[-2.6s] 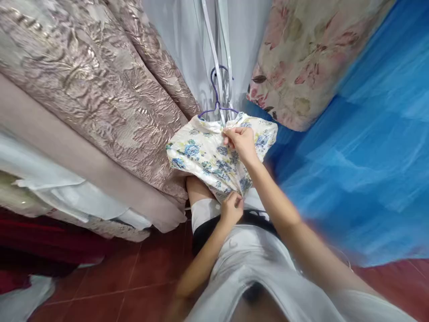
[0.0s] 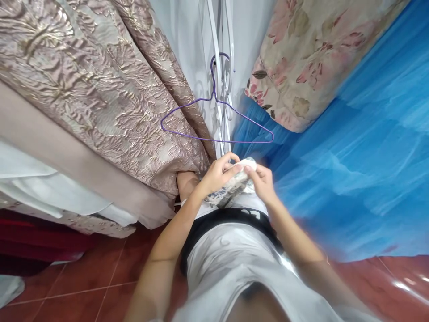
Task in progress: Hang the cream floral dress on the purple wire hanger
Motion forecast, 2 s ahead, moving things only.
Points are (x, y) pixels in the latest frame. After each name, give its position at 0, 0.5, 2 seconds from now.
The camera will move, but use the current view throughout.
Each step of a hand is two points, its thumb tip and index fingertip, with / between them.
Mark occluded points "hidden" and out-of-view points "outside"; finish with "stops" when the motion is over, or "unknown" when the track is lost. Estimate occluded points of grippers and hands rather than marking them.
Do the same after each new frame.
cream dress with blue flowers: (233, 183) (247, 169) (224, 162)
left hand: (242, 168)/(239, 167) (204, 174)/(199, 177) (177, 117)/(175, 115)
right hand: (247, 167)/(245, 175) (299, 108)/(294, 125) (255, 124)/(258, 134)

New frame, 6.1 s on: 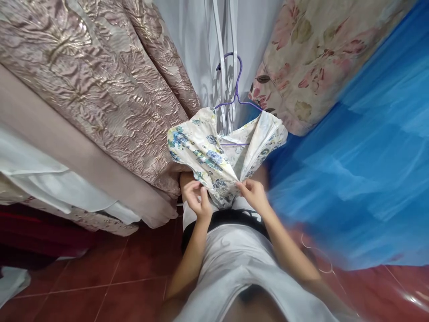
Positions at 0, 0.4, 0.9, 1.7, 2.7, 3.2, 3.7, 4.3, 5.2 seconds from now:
cream dress with blue flowers: (223, 165) (224, 162) (226, 153) (229, 161) (252, 155) (261, 184) (246, 206) (205, 200) (209, 177)
left hand: (206, 187)/(202, 183) (232, 187)/(232, 189) (236, 193)/(234, 198) (237, 115)/(235, 119) (230, 164)/(231, 169) (278, 178)/(276, 183) (263, 191)/(265, 195) (200, 190)/(192, 172) (163, 149)/(166, 152)
right hand: (235, 183)/(240, 194) (230, 183)/(232, 191) (228, 119)/(233, 133) (235, 119)/(236, 130) (238, 183)/(241, 189) unknown

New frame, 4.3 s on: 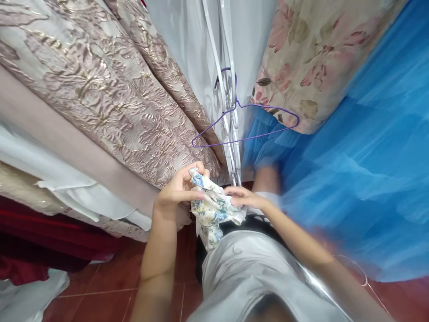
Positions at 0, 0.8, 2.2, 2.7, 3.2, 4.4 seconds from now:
cream dress with blue flowers: (213, 206) (216, 182) (224, 178) (228, 182) (237, 170) (232, 182)
left hand: (206, 197)/(198, 180) (172, 159)/(175, 161) (203, 137)/(207, 136) (209, 140)/(220, 129) (210, 133)/(220, 124) (205, 141)/(210, 140)
right hand: (227, 206)/(218, 199) (251, 179)/(263, 179) (244, 158)/(245, 156) (240, 161)/(241, 161) (272, 143)/(280, 124) (260, 176)/(260, 168)

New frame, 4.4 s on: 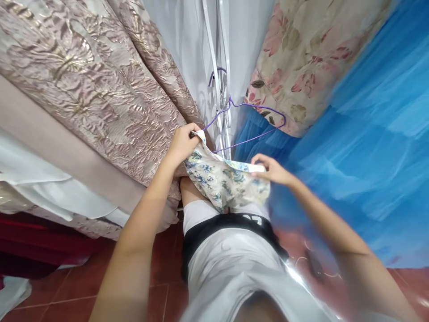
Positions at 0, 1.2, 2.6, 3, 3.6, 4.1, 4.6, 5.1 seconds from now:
cream dress with blue flowers: (223, 181) (235, 161) (206, 161) (211, 170) (210, 170) (216, 161) (215, 161) (218, 165)
purple wire hanger: (233, 119) (230, 110) hidden (214, 110) stops
left hand: (198, 138)/(202, 138) (207, 125)/(209, 124) unknown

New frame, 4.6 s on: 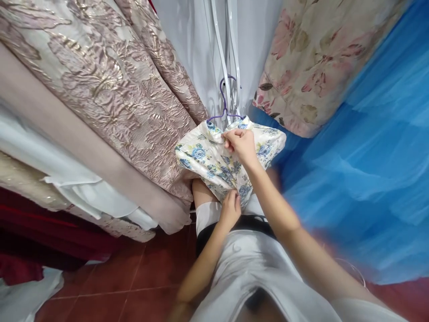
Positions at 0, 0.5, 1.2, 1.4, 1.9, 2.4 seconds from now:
cream dress with blue flowers: (227, 163) (230, 167) (228, 166) (240, 175) (253, 208) (276, 187)
left hand: (237, 198)/(240, 199) (226, 135)/(226, 138) unknown
right hand: (224, 134)/(224, 141) (227, 140)/(228, 148) (227, 193)/(229, 196) (229, 197)/(231, 198) (248, 199)/(256, 204) (313, 141)/(315, 143)

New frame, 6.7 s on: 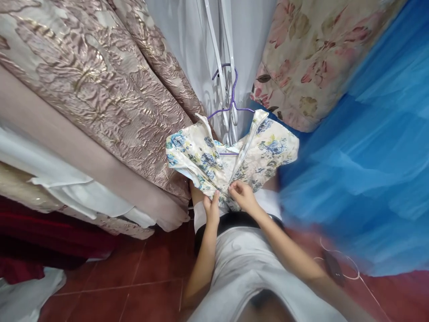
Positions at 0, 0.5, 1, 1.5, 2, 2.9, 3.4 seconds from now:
cream dress with blue flowers: (229, 165) (232, 162) (232, 161) (236, 161) (236, 158) (262, 153) (274, 185)
left hand: (212, 191)/(209, 184) (238, 193)/(238, 194) (248, 205)/(249, 207) (228, 145)/(231, 136) (195, 105)/(193, 105) (238, 174)/(242, 175) (284, 169)/(284, 172)
right hand: (230, 189)/(230, 192) (237, 190)/(239, 194) (236, 133)/(237, 143) (239, 133)/(239, 141) (237, 154)/(240, 159) (248, 183)/(247, 187) unknown

